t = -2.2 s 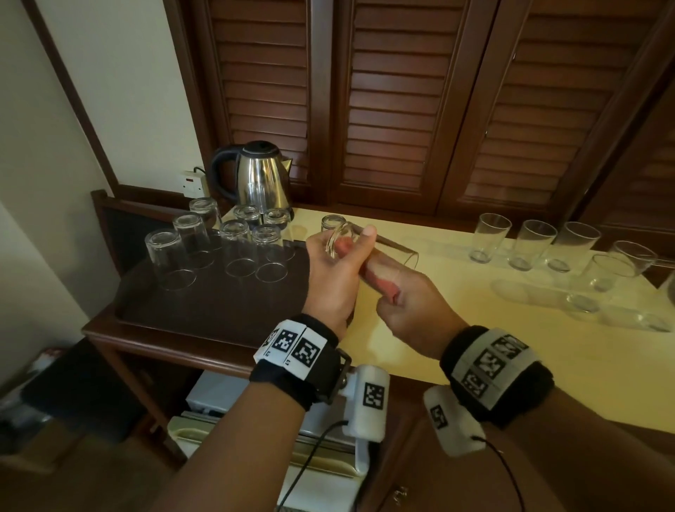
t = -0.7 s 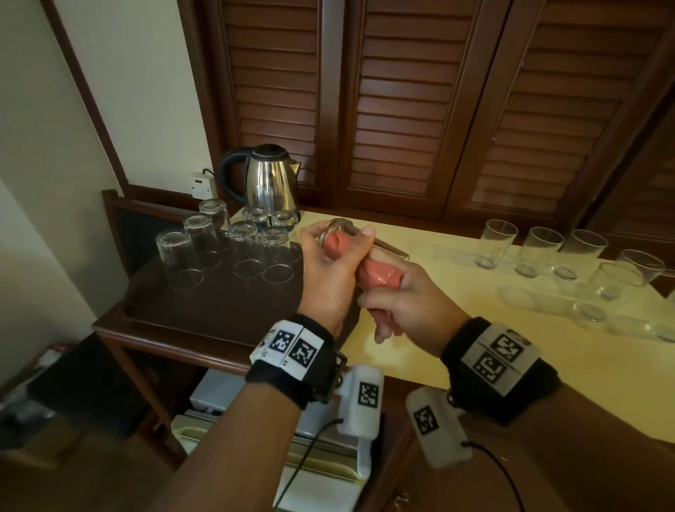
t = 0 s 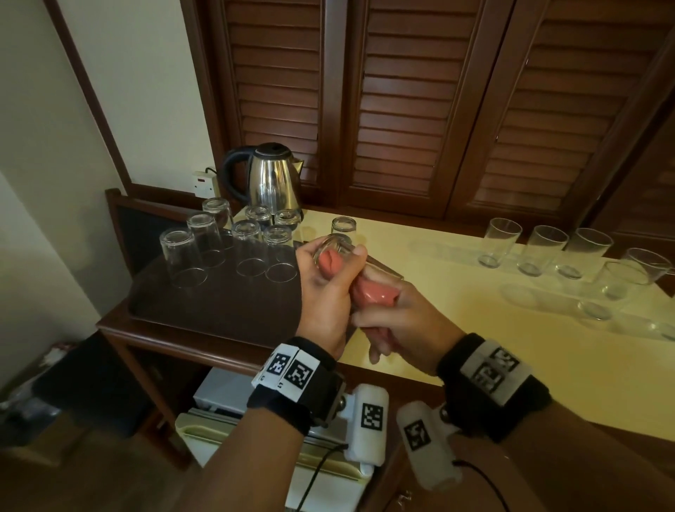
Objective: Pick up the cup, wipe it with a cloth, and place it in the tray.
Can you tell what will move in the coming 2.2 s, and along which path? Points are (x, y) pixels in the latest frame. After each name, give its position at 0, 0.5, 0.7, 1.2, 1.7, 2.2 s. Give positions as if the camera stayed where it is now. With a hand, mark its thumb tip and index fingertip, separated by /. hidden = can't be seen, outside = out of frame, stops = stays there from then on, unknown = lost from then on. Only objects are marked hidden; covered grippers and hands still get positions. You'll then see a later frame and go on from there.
clear drinking glass: (358, 271) (360, 272) (360, 272) (368, 277) (370, 279) (366, 283)
red cloth: (366, 287) (370, 288) (367, 302) (376, 293) (376, 297) (339, 274)
left hand: (366, 252)/(337, 239) (365, 250)/(336, 244) (368, 252)/(337, 243) (380, 260)/(346, 246) stops
right hand: (352, 319)/(330, 277) (364, 317)/(344, 265) (364, 318)/(333, 277) (362, 325)/(344, 282) (376, 324)/(346, 279) (378, 328)/(336, 316)

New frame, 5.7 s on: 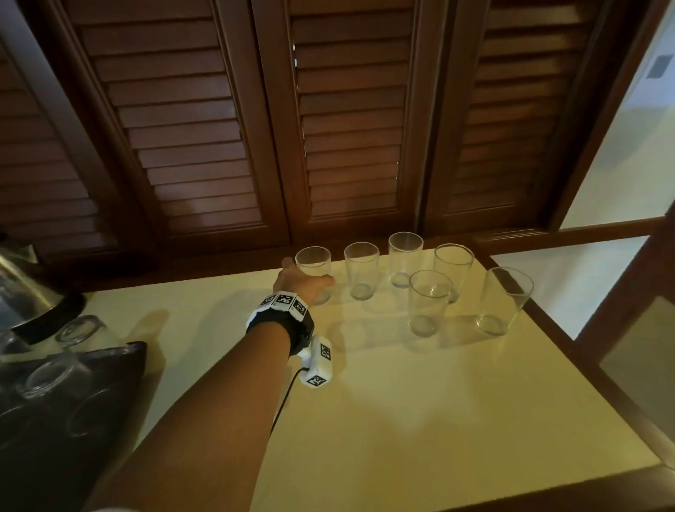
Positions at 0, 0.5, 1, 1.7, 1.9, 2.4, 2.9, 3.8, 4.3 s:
clear drinking glass: hidden hidden hidden outside outside (60, 429) (108, 415) (92, 437) (71, 431)
red cloth: hidden hidden hidden outside outside (36, 454) (121, 414) (90, 435) (64, 449)

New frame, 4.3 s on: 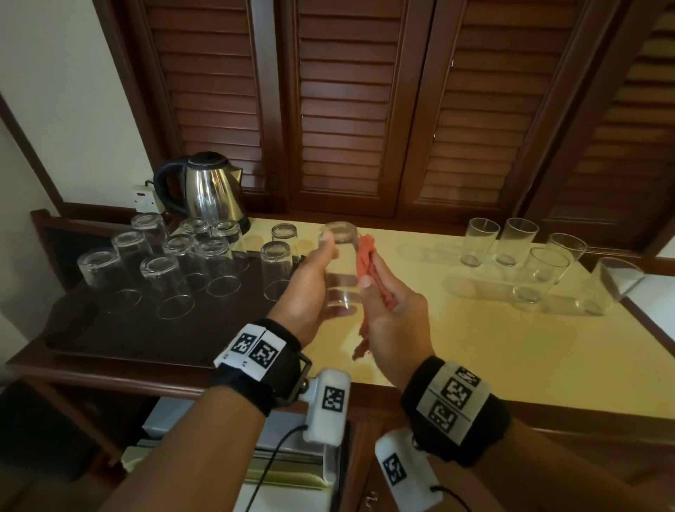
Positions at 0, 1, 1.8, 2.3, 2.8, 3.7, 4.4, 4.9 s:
clear drinking glass: (341, 269) (329, 270) (308, 265) (312, 263) (329, 275) (330, 280) (304, 264) (312, 268)
red cloth: (367, 266) (354, 257) (336, 259) (340, 254) (357, 249) (358, 262) (329, 255) (342, 257)
left hand: (340, 237)/(354, 252) (337, 235)/(355, 256) (317, 233)/(334, 247) (318, 231)/(334, 247) (340, 252)/(343, 259) (327, 245)/(344, 262) (314, 234)/(329, 246) (334, 242)/(338, 246)
right hand: (366, 274)/(374, 242) (358, 266)/(365, 236) (337, 271)/(346, 237) (341, 263)/(348, 228) (353, 258)/(358, 226) (358, 268)/(365, 238) (334, 269)/(335, 234) (343, 266)/(348, 234)

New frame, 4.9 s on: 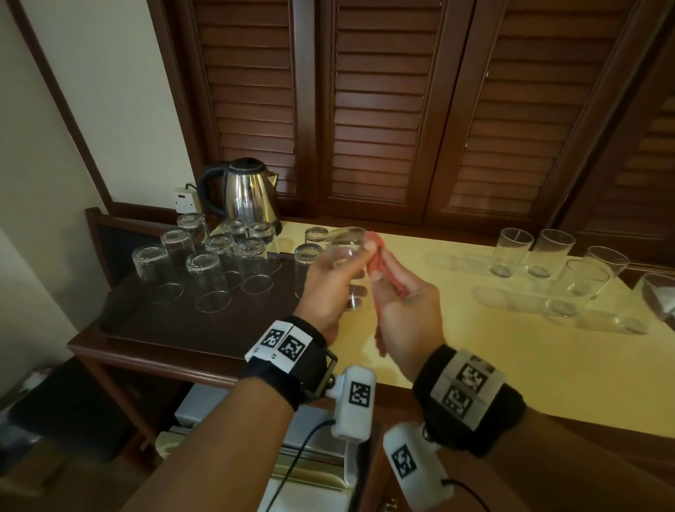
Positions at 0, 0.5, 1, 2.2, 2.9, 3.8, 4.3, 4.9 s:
clear drinking glass: (348, 269) (360, 268) (367, 276) (352, 275) (346, 265) (362, 279) (362, 282) (360, 285)
red cloth: (378, 260) (389, 261) (395, 264) (379, 256) (374, 253) (391, 261) (390, 260) (369, 257)
left hand: (371, 245)/(372, 250) (373, 241)/(376, 254) (373, 252)/(378, 262) (357, 242)/(370, 252) (356, 235)/(367, 249) (362, 248)/(369, 259) (366, 253)/(374, 256) (378, 303)/(356, 264)
right hand: (379, 268)/(385, 238) (391, 262)/(394, 235) (391, 258)/(400, 232) (383, 263)/(388, 235) (381, 261)/(388, 231) (393, 262)/(397, 237) (392, 261)/(397, 239) (386, 267)/(365, 253)

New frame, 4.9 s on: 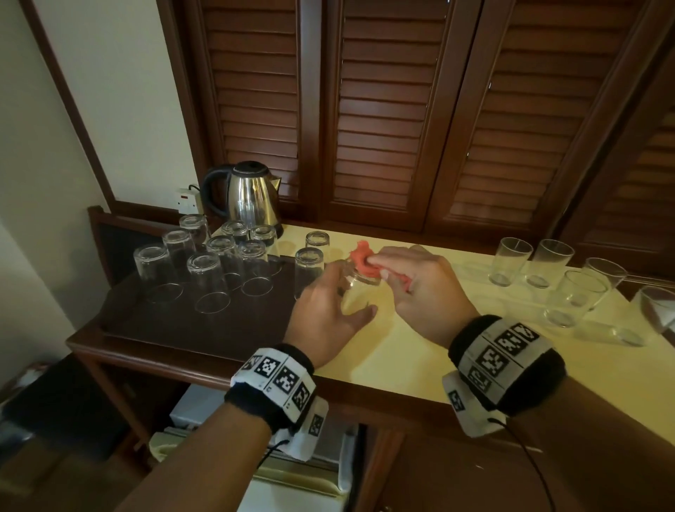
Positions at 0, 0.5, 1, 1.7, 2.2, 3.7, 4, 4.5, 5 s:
clear drinking glass: (360, 290) (348, 289) (351, 292) (352, 297) (357, 300) (358, 300) (360, 300) (347, 287) (342, 293)
red cloth: (369, 263) (364, 273) (362, 275) (350, 277) (354, 278) (357, 270) (354, 272) (383, 271) (354, 301)
left hand: (376, 308)/(356, 269) (365, 308)/(349, 267) (368, 311)/(351, 270) (371, 312)/(354, 267) (376, 316)/(358, 272) (372, 312)/(355, 267) (377, 312)/(359, 264) (374, 299)/(343, 266) (326, 270)/(329, 281)
right hand: (386, 273)/(365, 259) (378, 283)/(360, 274) (379, 285)/(359, 279) (365, 290)/(349, 275) (371, 296)/(353, 281) (378, 286)/(359, 275) (372, 288)/(354, 278) (393, 275)/(382, 263) (366, 310)/(353, 291)

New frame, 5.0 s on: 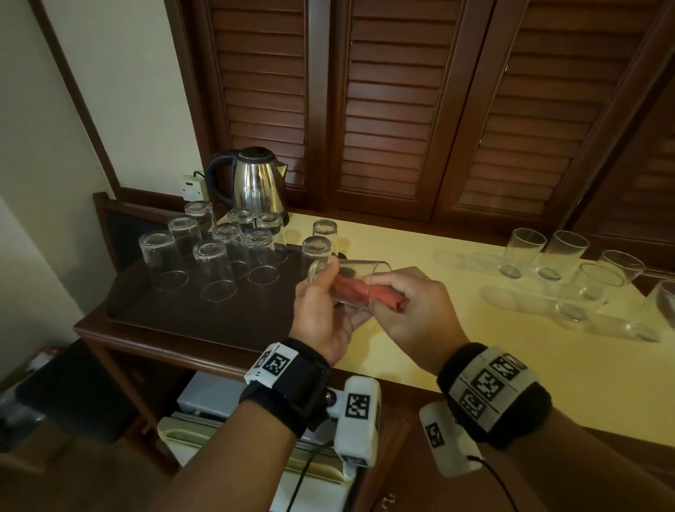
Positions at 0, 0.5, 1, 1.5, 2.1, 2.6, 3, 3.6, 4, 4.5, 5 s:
clear drinking glass: (350, 283) (368, 278) (366, 282) (364, 275) (359, 275) (354, 279) (355, 283) (367, 282) (369, 281) (353, 291) (353, 290)
red cloth: (364, 291) (376, 290) (374, 305) (364, 299) (368, 290) (359, 300) (365, 298) (375, 296) (373, 298) (327, 281) (359, 307)
left hand: (335, 259)/(337, 271) (364, 259)/(352, 258) (362, 254)/(341, 255) (367, 254)/(343, 249) (359, 255)/(334, 250) (352, 248)/(323, 250) (350, 253)/(329, 254) (364, 257)/(341, 251) (366, 253)/(344, 257) (351, 265)/(329, 261) (354, 268)/(330, 268)
right hand: (376, 300)/(363, 280) (376, 318)/(356, 273) (379, 319)/(347, 281) (369, 328)/(334, 277) (354, 323)/(336, 269) (359, 321)/(324, 288) (365, 331)/(323, 284) (367, 327)/(342, 281) (367, 326)/(343, 271) (363, 335)/(318, 306) (349, 341)/(325, 286)

